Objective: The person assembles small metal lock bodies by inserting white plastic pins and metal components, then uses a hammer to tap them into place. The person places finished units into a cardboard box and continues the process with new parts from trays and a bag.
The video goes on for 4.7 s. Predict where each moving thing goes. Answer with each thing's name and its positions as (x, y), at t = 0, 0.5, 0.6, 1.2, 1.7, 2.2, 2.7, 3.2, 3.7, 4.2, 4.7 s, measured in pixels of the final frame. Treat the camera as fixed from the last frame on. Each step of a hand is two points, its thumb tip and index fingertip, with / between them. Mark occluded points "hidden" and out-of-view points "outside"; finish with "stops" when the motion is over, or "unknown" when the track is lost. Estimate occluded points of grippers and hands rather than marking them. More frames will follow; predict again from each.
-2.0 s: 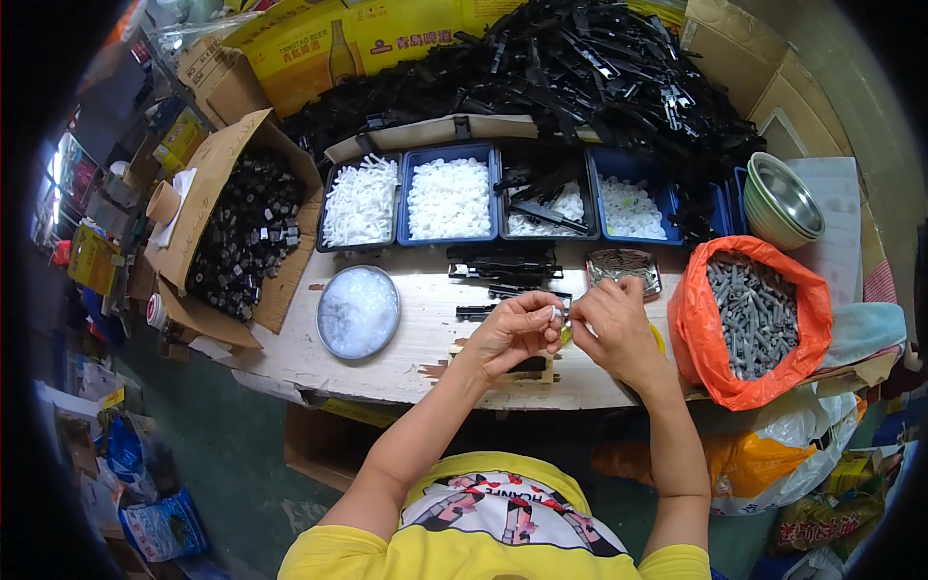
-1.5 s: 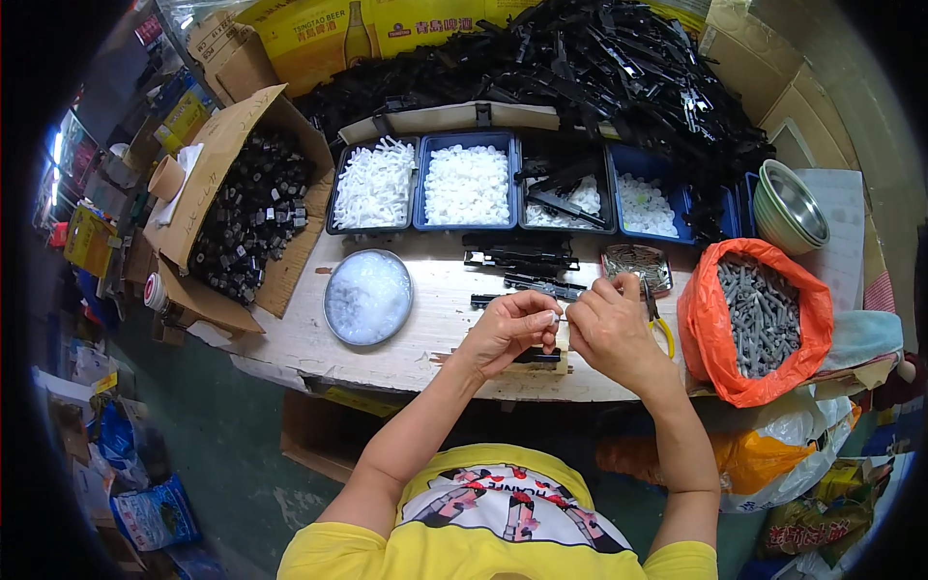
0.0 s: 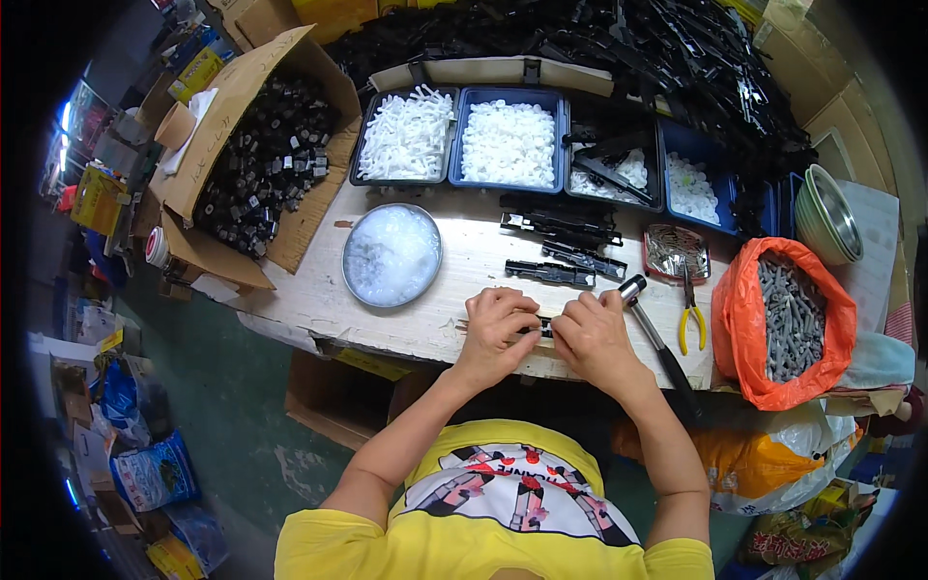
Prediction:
white plastic pin: hidden hidden hidden hidden (418, 112) (395, 91) (375, 180) (375, 249) (451, 273) (512, 298) (518, 311)
gray cylindrical rod: hidden hidden hidden hidden hidden hidden hidden (770, 294) (605, 309) (541, 317) (540, 323)
left hand: (535, 336)/(534, 327) (536, 335)/(537, 327) (539, 334)/(540, 324) (544, 337)/(549, 329) (447, 133)/(440, 125) (402, 96)/(403, 98) (375, 188)/(373, 179) (365, 255)/(364, 254) (446, 271)/(451, 263) (504, 296)/(508, 291) (512, 302)/(517, 300)
right hand: (558, 335)/(560, 330) (561, 335)/(557, 330) (577, 332)/(576, 324) (778, 334)/(786, 324) (768, 333)/(776, 328) (784, 313)/(785, 316) (790, 318)/(792, 309) (766, 305)/(769, 295) (615, 325)/(617, 306) (557, 332)/(558, 318) (560, 336)/(556, 325)

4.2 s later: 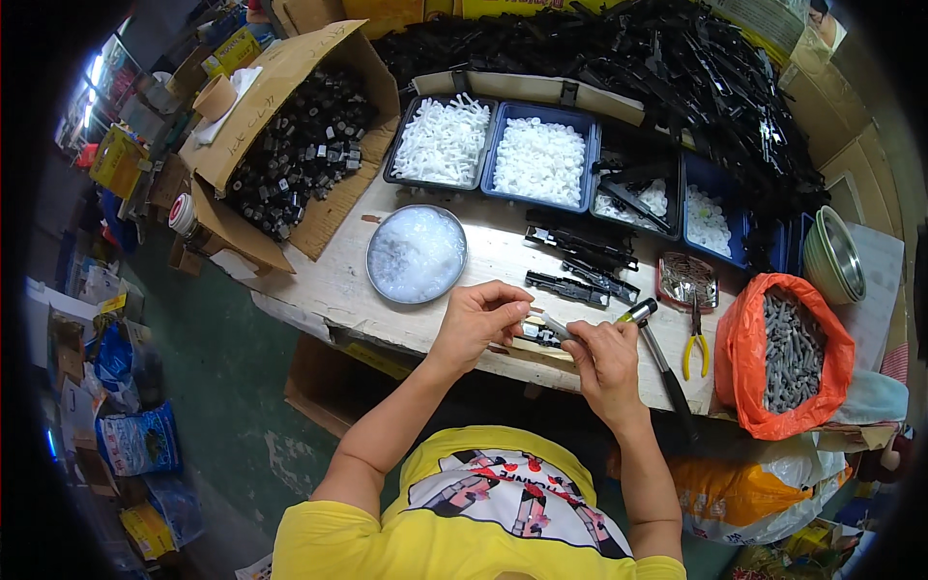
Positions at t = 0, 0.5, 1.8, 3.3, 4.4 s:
black lock cover plate: (567, 290) (567, 290) (567, 290) (562, 286) (576, 342)
gray cylindrical rod: (557, 328) (555, 334) (587, 349) hidden hidden
left hand: (524, 305)/(528, 300) (531, 311)/(536, 310) (556, 351)/(560, 325) (555, 355)/(559, 347) (537, 349)/(559, 334)
right hand: (571, 344)/(574, 330) (573, 349)/(571, 337) (603, 353)/(603, 346) (575, 302)/(576, 288) (645, 348)/(645, 339)

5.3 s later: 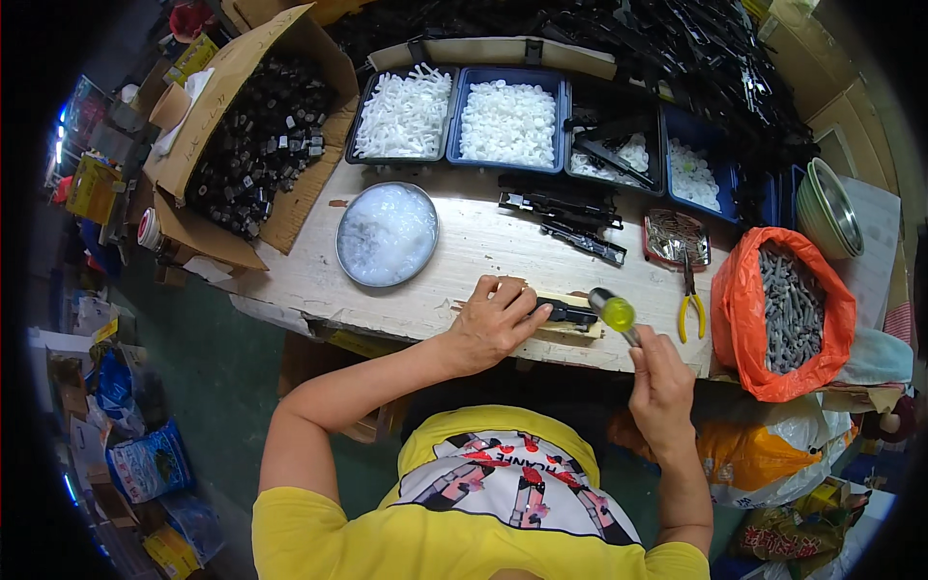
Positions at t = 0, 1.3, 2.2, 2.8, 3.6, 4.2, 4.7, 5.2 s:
small hammer with yellow face: (635, 342) (565, 301) (651, 330) stops
yellow-handled pliers: (690, 299) (690, 299) (690, 299) (691, 298) (566, 333) (522, 358) (692, 295) (688, 275)
black lock body: (560, 316) (560, 316) (560, 316) (512, 302) (502, 326) (450, 381) (320, 326) hidden
black lock cover plate: (560, 310) (535, 304) (562, 312) (512, 302) (501, 327) (449, 382) (320, 325) hidden
left hand: (519, 328)/(546, 308) (502, 314)/(513, 273) (542, 324)/(561, 283) (525, 272)/(530, 247) (532, 319)/(535, 303) (472, 358)/(488, 366) (359, 327)/(349, 337) (320, 192)/(321, 188)
right hand: (627, 351)/(629, 331) (567, 309)/(577, 308) (637, 328)/(643, 315) (682, 305)/(691, 307) (558, 354)/(569, 339) (525, 388)/(543, 367) (680, 297)/(692, 305) (683, 283)/(698, 281)

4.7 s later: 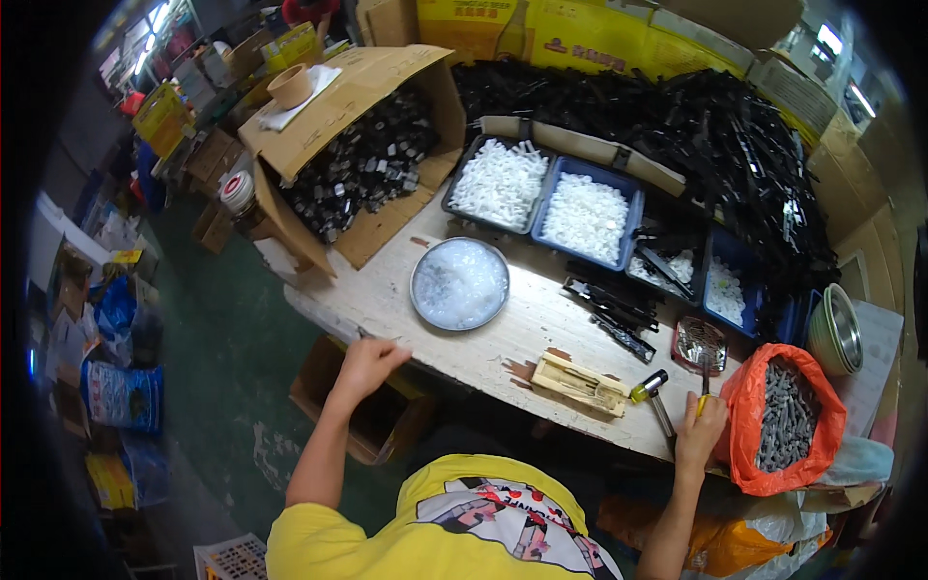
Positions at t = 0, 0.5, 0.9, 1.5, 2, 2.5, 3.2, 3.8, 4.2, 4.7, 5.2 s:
black lock body: (664, 270) (664, 270) (664, 270) (664, 270) (664, 270) (665, 269) (597, 365) (568, 376) (567, 377) (577, 382) (577, 382)
handful of small metal caps: hidden hidden (398, 173) (380, 245) (388, 264) (384, 273) (369, 276) stops
small metal cap: hidden hidden hidden hidden hidden hidden hidden (413, 316) (473, 344) (528, 359) (554, 370)
left hand: (408, 355)/(393, 362) (403, 222)/(404, 219) (426, 177)/(421, 167) (394, 259)/(398, 243) (391, 278)/(389, 251) (387, 291)/(394, 259) (405, 267)/(414, 256) (409, 316)/(407, 309) (472, 356)/(472, 338) (525, 369)/(526, 352) (549, 375)/(554, 363)
right hand: (693, 396)/(701, 405) (697, 385)/(710, 386) (692, 390)/(701, 389) (665, 370)/(669, 368) (624, 349)/(627, 345) (668, 278)/(669, 259) (610, 379)/(599, 356) (560, 391)/(551, 362) (569, 396)/(560, 368) (565, 398)/(559, 369) (573, 385)/(577, 360)

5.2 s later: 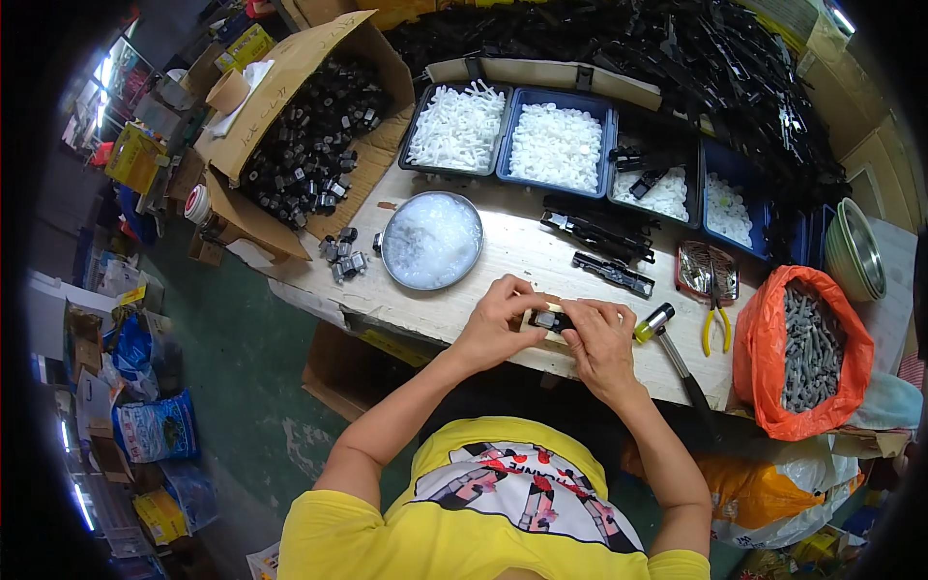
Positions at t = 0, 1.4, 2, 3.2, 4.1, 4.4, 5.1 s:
small white plastic piece: hidden hidden (545, 195) (565, 300) hidden hidden hidden
left hand: (540, 323)/(543, 310) (560, 160)/(558, 156) (546, 200)/(549, 190) (561, 308)/(568, 292) (556, 323)/(560, 306) (596, 299)/(590, 286) (654, 190)/(657, 191)
right hand: (567, 331)/(568, 303) (701, 289)/(698, 280) (702, 273)/(701, 268) (590, 304)/(592, 298) (574, 328)/(571, 319) (677, 283)/(678, 276) (698, 280)/(698, 275)

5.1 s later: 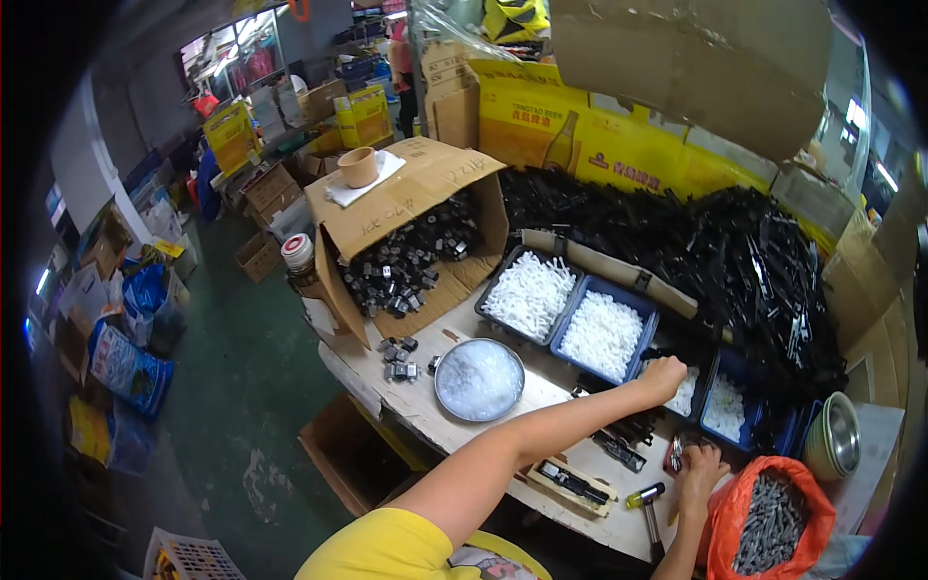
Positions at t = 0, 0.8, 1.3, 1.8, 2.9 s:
small white plastic piece: hidden (623, 472) (597, 483) (589, 480) hidden
left hand: (669, 380)/(671, 382) (616, 473)/(621, 470) (592, 480)/(596, 478) (582, 476)/(589, 477) (561, 486)/(568, 476)
right hand: (685, 460)/(686, 456) (642, 476)/(646, 472) (607, 486)/(610, 481) (597, 481)/(600, 474) (592, 485)/(593, 478)

